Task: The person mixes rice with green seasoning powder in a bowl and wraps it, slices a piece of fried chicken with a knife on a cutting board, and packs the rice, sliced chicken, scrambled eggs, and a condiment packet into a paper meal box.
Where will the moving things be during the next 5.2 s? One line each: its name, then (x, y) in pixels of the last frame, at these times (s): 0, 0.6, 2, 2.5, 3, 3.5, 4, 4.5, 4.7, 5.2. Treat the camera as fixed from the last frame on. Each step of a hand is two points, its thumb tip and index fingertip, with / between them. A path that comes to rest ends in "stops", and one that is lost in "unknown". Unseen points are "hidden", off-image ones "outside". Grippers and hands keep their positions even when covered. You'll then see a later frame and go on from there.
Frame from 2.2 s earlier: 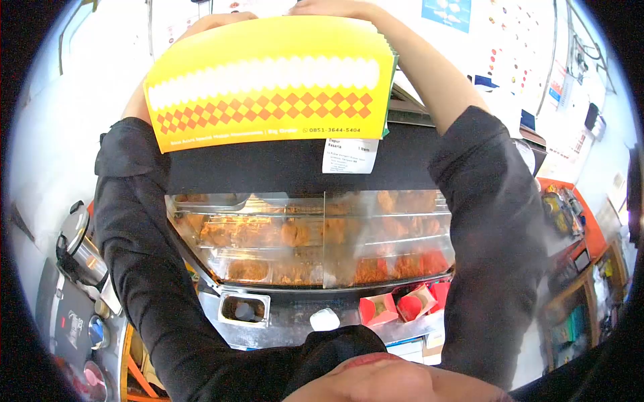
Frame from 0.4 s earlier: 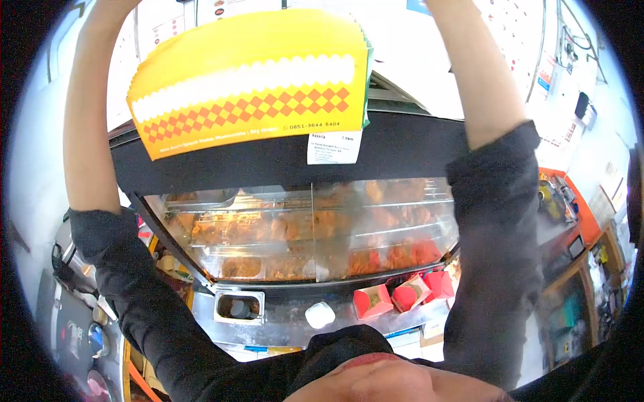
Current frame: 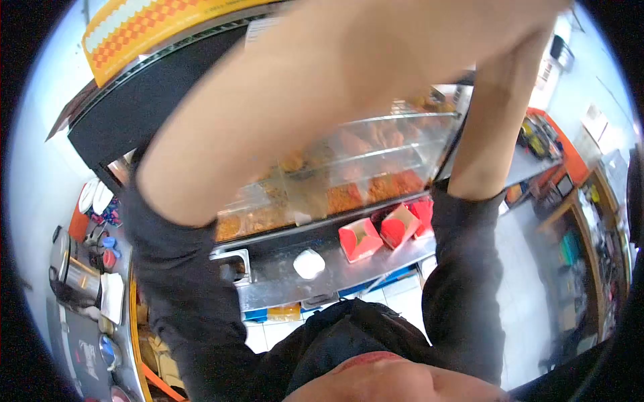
paper meal box: hidden (438, 302) (404, 330) (367, 313) (320, 319) (220, 324) (442, 256) (487, 227) (499, 210) (508, 182)
white wrapped rice ball: (309, 264) (309, 264) (309, 264) (309, 264) (309, 264) (303, 267) (442, 262) (499, 221) hidden hidden

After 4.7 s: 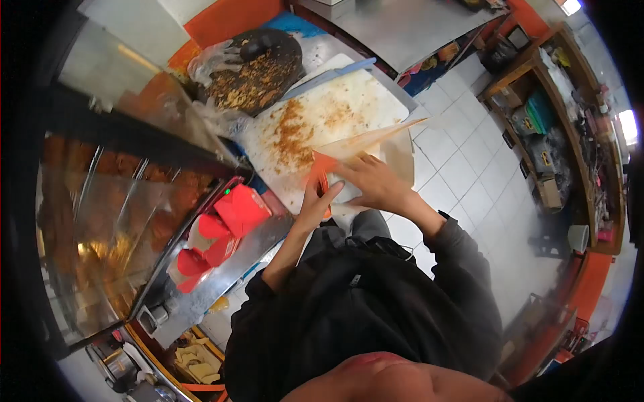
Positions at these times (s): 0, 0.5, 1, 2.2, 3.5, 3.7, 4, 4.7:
paper meal box: (357, 164) (403, 66) (390, 8) (390, 18) stops
piece of fried chicken: hidden hidden hidden hidden (117, 149) (302, 106) (336, 114) (346, 109)
sliding glass warmer door: (131, 201) (131, 201) (131, 201) (131, 201) (118, 229) (105, 236) (114, 208) hidden
left hand: (338, 183)/(326, 159) (358, 63)/(375, 67) (258, 99)/(250, 92) (240, 235)/(226, 230) (86, 254)/(65, 254) (87, 251)/(63, 248) (98, 209)/(67, 209) (354, 120)/(321, 116)
right hand: (352, 197)/(334, 161) (382, 72)/(386, 49) (365, 23)/(371, 11) (174, 171)/(174, 106) (103, 175)/(92, 153) (288, 87)/(298, 85) (332, 98)/(333, 87) (352, 73)/(337, 68)

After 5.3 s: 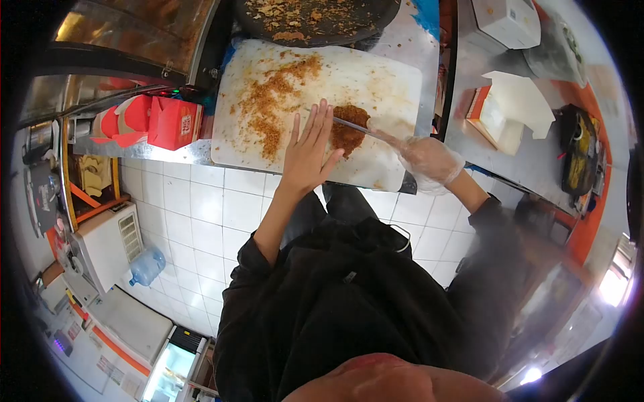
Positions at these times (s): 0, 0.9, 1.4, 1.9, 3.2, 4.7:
piece of fried chicken: (348, 129) (348, 129) (348, 129) (348, 129) (348, 129) (464, 108)
long blue knife: (367, 131) (361, 139) (362, 151) (356, 150) (372, 124) (359, 78)
left hand: (341, 149)/(329, 109) (336, 153)/(327, 115) (336, 164)/(327, 123) (338, 160)/(329, 118) (344, 122)/(347, 86) (219, 174)/(238, 134)
right hand: (405, 153)/(379, 130) (392, 166)/(363, 139) (393, 179)/(369, 149) (390, 177)/(367, 150) (396, 147)/(377, 114) (458, 113)/(464, 100)

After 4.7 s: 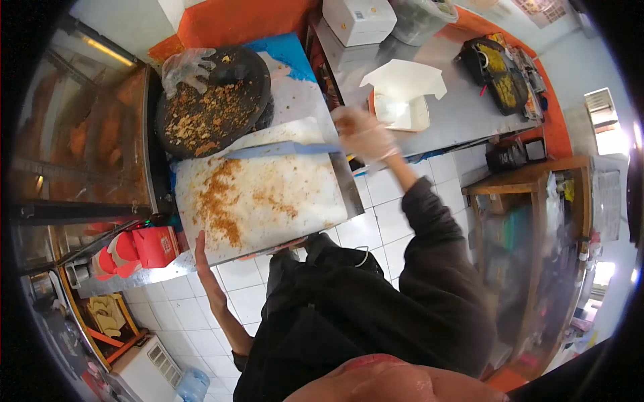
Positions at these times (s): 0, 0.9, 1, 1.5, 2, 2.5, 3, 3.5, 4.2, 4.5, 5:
piece of fried chicken: (347, 126) (398, 120) (398, 120) hidden hidden hidden hidden hidden hidden hidden hidden
small clear plastic container: hidden hidden hidden hidden hidden hidden (112, 289) (117, 312) (127, 315) stops
left hand: (198, 266)/(201, 235) (218, 264)/(208, 248) (208, 290)/(198, 275) (197, 395)/(192, 390) (142, 355)/(134, 350) (132, 344)/(131, 341) (120, 323)/(120, 319) (114, 314)/(117, 305) (122, 319)/(127, 311) stops
right hand: (344, 133)/(343, 121) (253, 142)/(241, 133) (211, 117)/(214, 96) (194, 233)/(195, 230) (137, 317)/(138, 313) (110, 292)/(106, 290) (112, 288)/(110, 287) (117, 313)/(117, 312) (116, 271)/(109, 260) stops

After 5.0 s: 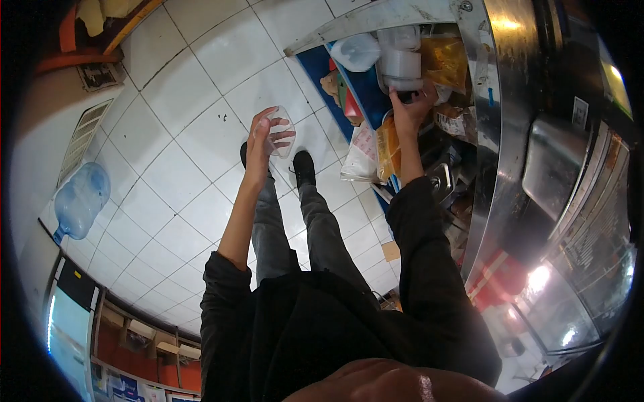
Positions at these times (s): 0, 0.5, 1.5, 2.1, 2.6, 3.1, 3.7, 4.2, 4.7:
small clear plastic container: (281, 132) (284, 130) (290, 139) (348, 140) (351, 155) (345, 162) (339, 164) (322, 162) (307, 147)
stack of clear plastic lids: hidden hidden (412, 91) (397, 109) (379, 145) (375, 155) (367, 154) (343, 149) (330, 134)
clear plastic lid: hidden hidden hidden hidden hidden hidden hidden (396, 80) (365, 52)
left hand: (261, 118)/(277, 109) (268, 116)/(282, 107) (277, 120)/(290, 114) (364, 134)/(361, 110) (383, 174)/(371, 118) (380, 184)/(369, 129) (377, 179)/(363, 123) (353, 167)/(339, 126) (338, 146)/(323, 111)
right hand: (391, 89)/(429, 82) (412, 85)/(418, 79) (401, 92)/(414, 88) (408, 121)/(413, 117) (388, 176)/(393, 119) (394, 181)/(387, 128) (386, 178)/(380, 129) (418, 82)/(407, 80) (366, 68)/(366, 61)

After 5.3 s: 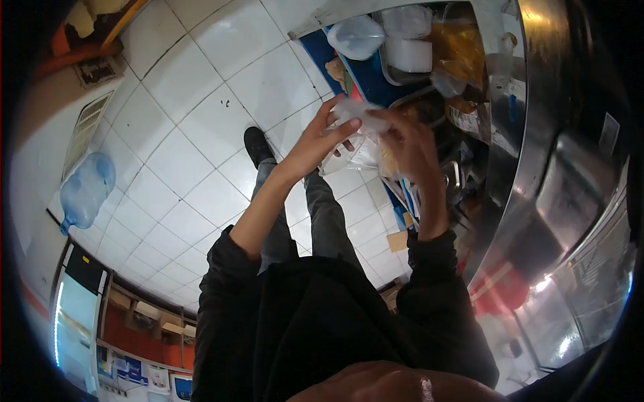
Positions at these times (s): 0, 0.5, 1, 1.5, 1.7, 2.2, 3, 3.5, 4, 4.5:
small clear plastic container: (342, 149) (304, 188) (355, 310) (454, 353) (459, 364) (472, 343) (436, 346) (438, 339) (468, 308) hidden
stack of clear plastic lids: (360, 115) (450, 85) hidden hidden hidden hidden hidden hidden hidden hidden
white paper order slip: hidden hidden hidden hidden hidden hidden (491, 298) (487, 288) (480, 298) (467, 316)
left hand: (355, 121)/(343, 100) (302, 158)/(310, 150) (378, 297)/(383, 283) (459, 359)/(458, 353) (469, 368)/(476, 364) unknown
right hand: (387, 129)/(377, 110) (427, 75)/(434, 70) (409, 285)/(390, 286) (463, 349)/(465, 339) (466, 358)/(469, 347) (473, 346)/(480, 339) (434, 351)/(438, 345) (436, 344)/(439, 338) (470, 311)/(468, 307) (473, 305)/(475, 304)

